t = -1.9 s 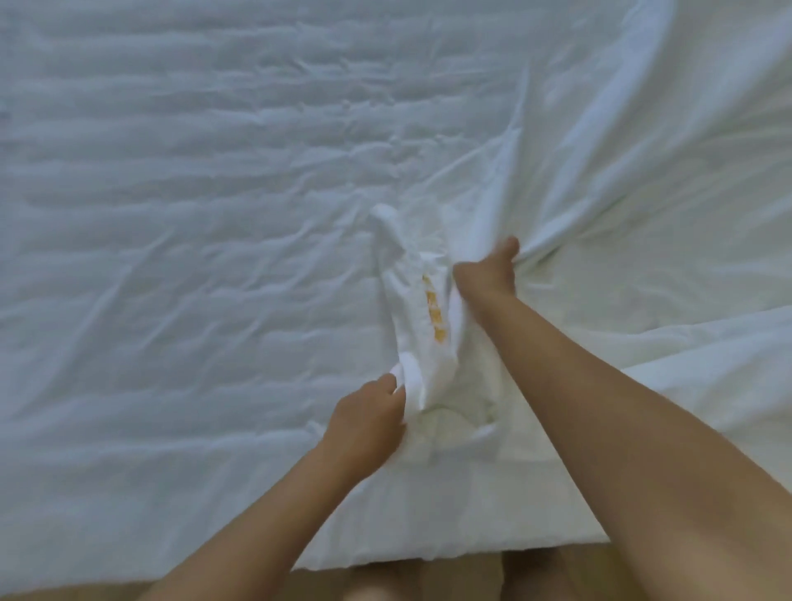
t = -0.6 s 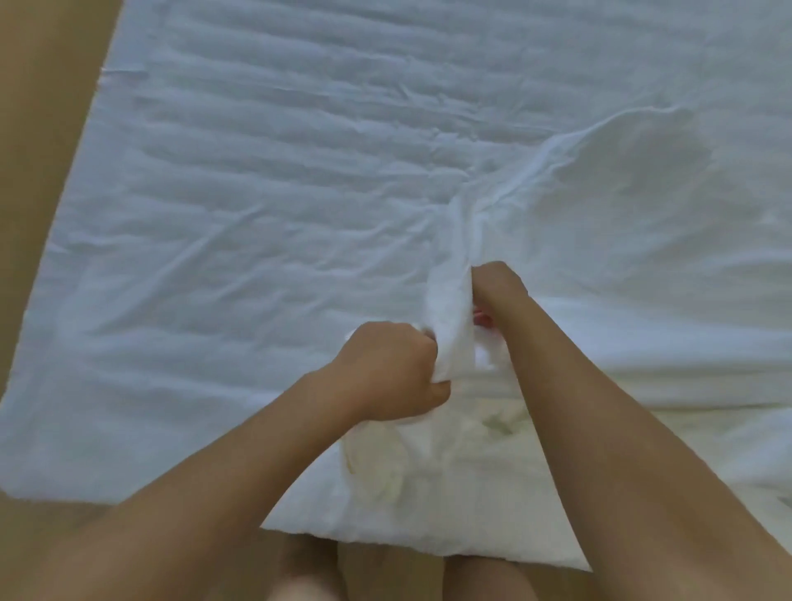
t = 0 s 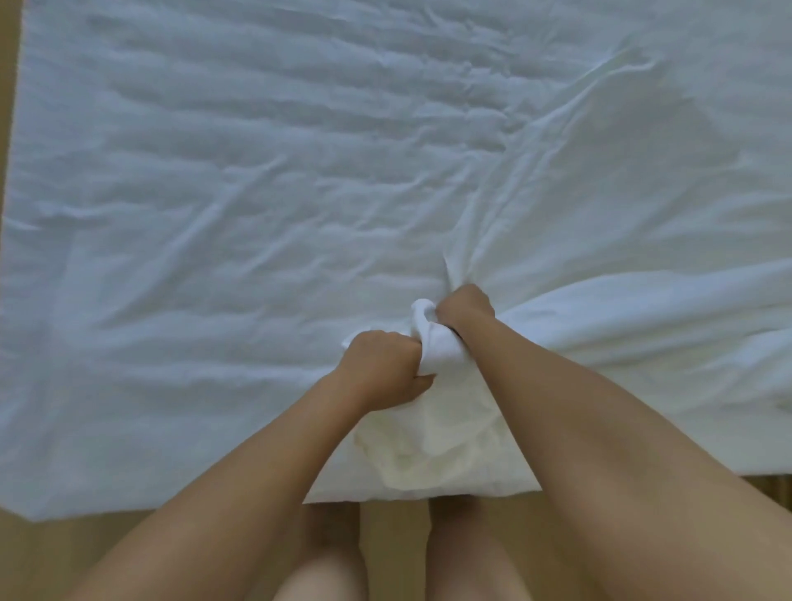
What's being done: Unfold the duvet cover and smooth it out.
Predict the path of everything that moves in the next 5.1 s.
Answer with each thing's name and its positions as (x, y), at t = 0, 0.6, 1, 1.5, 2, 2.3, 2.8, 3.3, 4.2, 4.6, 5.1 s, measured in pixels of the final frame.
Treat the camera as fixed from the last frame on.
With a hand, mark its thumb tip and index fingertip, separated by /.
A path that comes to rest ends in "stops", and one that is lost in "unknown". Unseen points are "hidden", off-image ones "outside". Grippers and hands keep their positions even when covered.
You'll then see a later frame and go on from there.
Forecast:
white duvet cover: (594, 291) (298, 146) (253, 210) (268, 260) (269, 267) (278, 250) (383, 282) (425, 319) (518, 283) (578, 270) (589, 237)
left hand: (429, 357)/(403, 347) (84, 270)/(85, 303) (65, 368)/(32, 390) (15, 235)/(28, 224) (43, 274)/outside (172, 390)/(71, 365) (373, 422)/(376, 390) (273, 403)/(274, 379) (481, 278)/(480, 245) (580, 186)/(583, 157) (605, 93)/(590, 102)
right hand: (442, 308)/(448, 311) (62, 42)/(34, 36) (62, 265)/(71, 268) (237, 200)/(242, 177) (195, 188)/(203, 161) (267, 352)/(267, 312) (453, 447)/(432, 381) (374, 427)/(377, 425) (574, 290)/(572, 275) (648, 192)/(642, 178) (666, 127)/(661, 116)

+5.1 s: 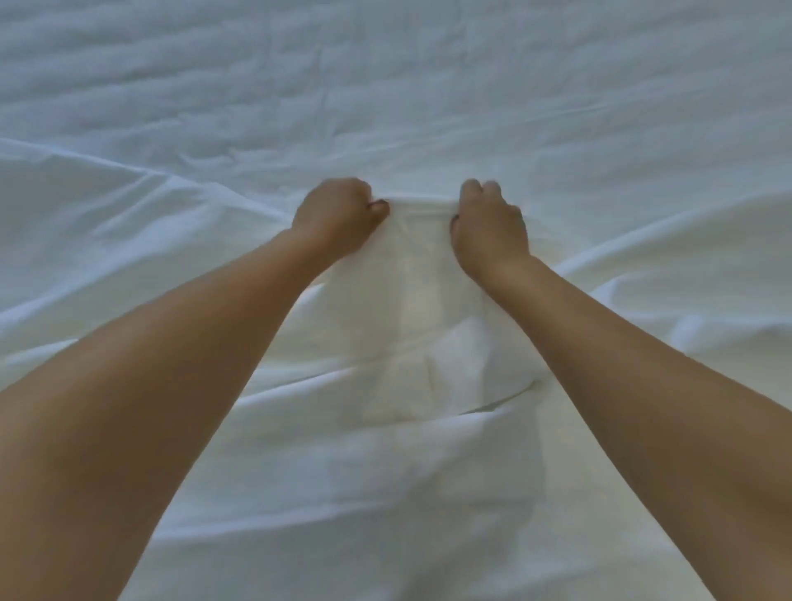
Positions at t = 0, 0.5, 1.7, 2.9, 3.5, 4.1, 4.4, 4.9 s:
white duvet cover: (408, 372) (368, 294) (538, 489) outside outside outside outside (90, 598)
left hand: (376, 195)/(358, 212) (345, 243)/(318, 193) outside outside outside outside outside outside
right hand: (474, 210)/(472, 193) (353, 247)/(365, 200) outside outside outside outside outside outside

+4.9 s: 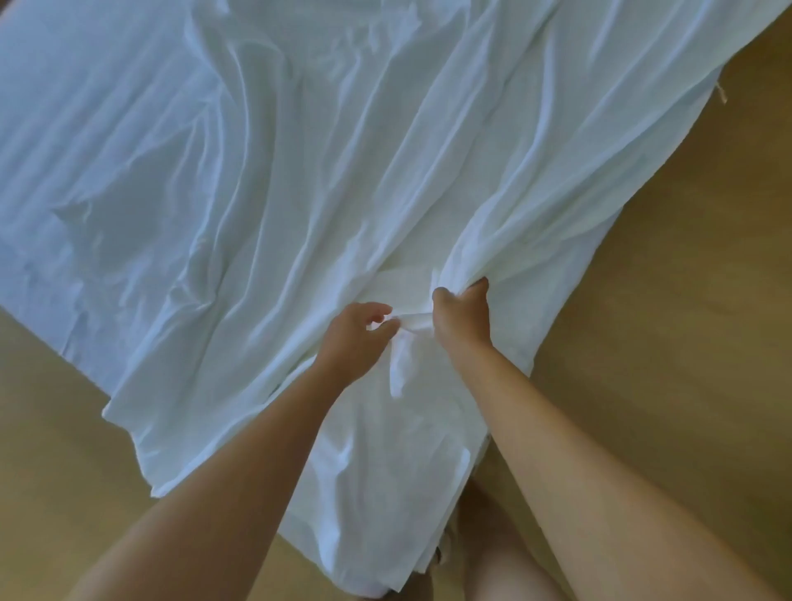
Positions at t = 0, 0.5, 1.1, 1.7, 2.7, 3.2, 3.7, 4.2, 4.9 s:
white duvet cover: (396, 211) (350, 212) (226, 183) (236, 202) (202, 182) (227, 201) (218, 231) (231, 213) outside
left hand: (394, 317)/(390, 306) (249, 305)/(208, 264) (14, 172)/(25, 160) (104, 248)/(92, 238) (106, 272)/(128, 245) (91, 203)/(59, 220) (103, 308)/(98, 305) (91, 287)/(106, 301) outside
right hand: (442, 296)/(456, 280) (315, 322)/(344, 291) (196, 221)/(218, 206) (169, 252)/(184, 224) (226, 216)/(223, 223) (269, 234)/(270, 235) (121, 280)/(195, 271) (138, 298)/(144, 293) outside

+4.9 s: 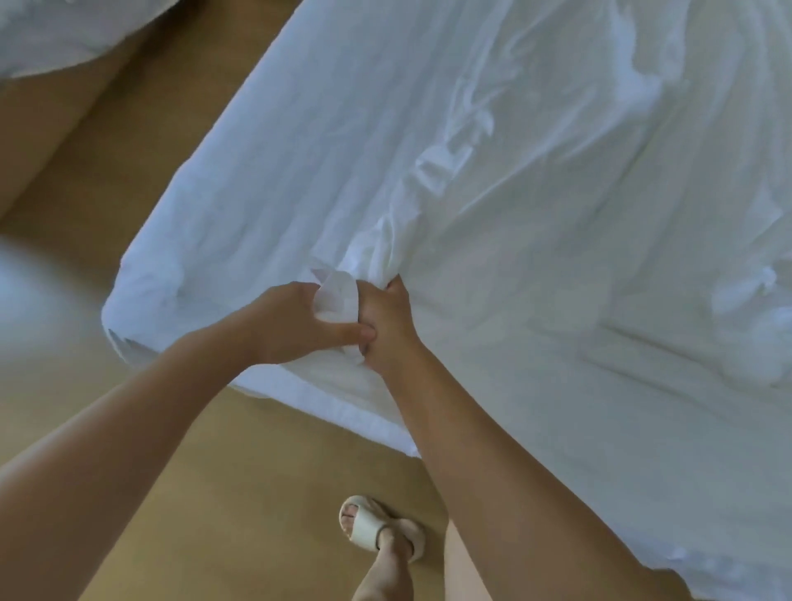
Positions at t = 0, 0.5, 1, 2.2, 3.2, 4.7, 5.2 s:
white duvet cover: (582, 273) (395, 152) (316, 51) outside outside outside outside
left hand: (379, 334)/(350, 326) (185, 149)/(164, 148) (175, 64)/(156, 58) outside outside outside outside
right hand: (328, 289)/(345, 264) (203, 125)/(218, 125) (206, 65)/(217, 65) outside outside outside outside

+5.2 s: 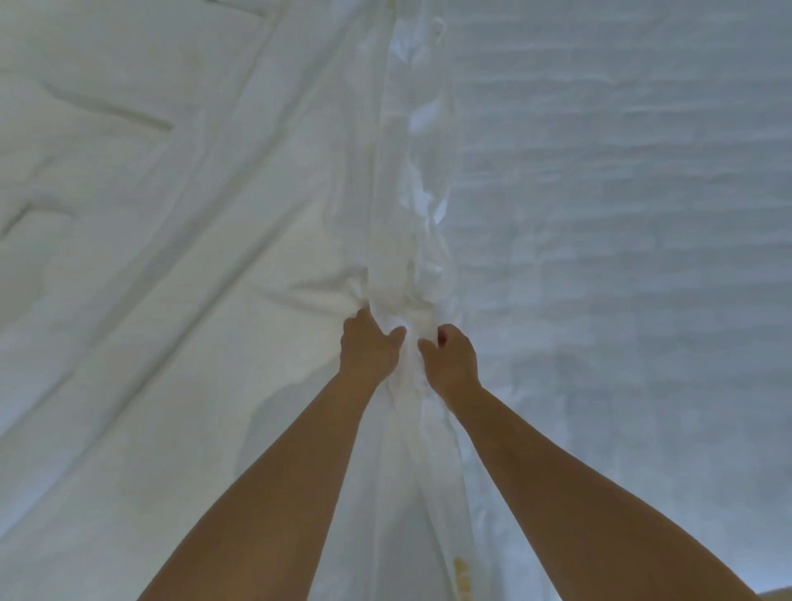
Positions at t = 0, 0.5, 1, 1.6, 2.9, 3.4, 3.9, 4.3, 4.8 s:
white duvet cover: (247, 273) (255, 273) (248, 273) (239, 299) (240, 336) (90, 285) outside outside (15, 303)
left hand: (398, 325)/(378, 322) (367, 330)/(365, 337) (315, 324)/(332, 343) (231, 326)/(247, 338) (264, 415)/(303, 432) (20, 270)/(23, 281) outside outside outside
right hand: (427, 342)/(427, 350) (472, 361)/(464, 377) (438, 369)/(476, 332) (402, 385)/(396, 389) (250, 289)/(273, 310) outside outside outside/(52, 302) (180, 352)/(210, 346)

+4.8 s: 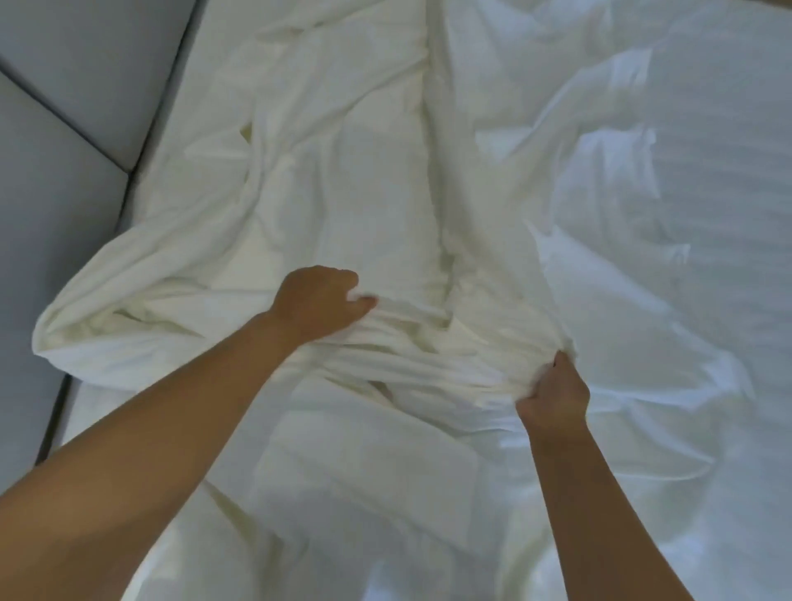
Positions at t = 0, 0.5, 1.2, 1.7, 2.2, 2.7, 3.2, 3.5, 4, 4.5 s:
white duvet cover: (408, 285) (412, 302) (401, 319) (406, 336) (352, 363) (346, 369) (350, 375) (329, 389) (263, 394) (301, 392)
left hand: (376, 291)/(339, 300) (213, 275)/(199, 249) (203, 300)/(172, 296) (327, 437)/(337, 385) outside (258, 460)/(251, 420) (255, 446)/(271, 408) (232, 439)/(219, 456) (66, 542)/(79, 478) (219, 476)/(207, 419)
right hand: (516, 353)/(525, 353) (513, 343)/(512, 355) (410, 342)/(414, 331) (402, 448)/(457, 399) (204, 556)/(239, 473) (303, 503)/(312, 454) (290, 459)/(297, 422) (268, 459)/(273, 408) (233, 464)/(214, 419) (268, 429)/(263, 427)

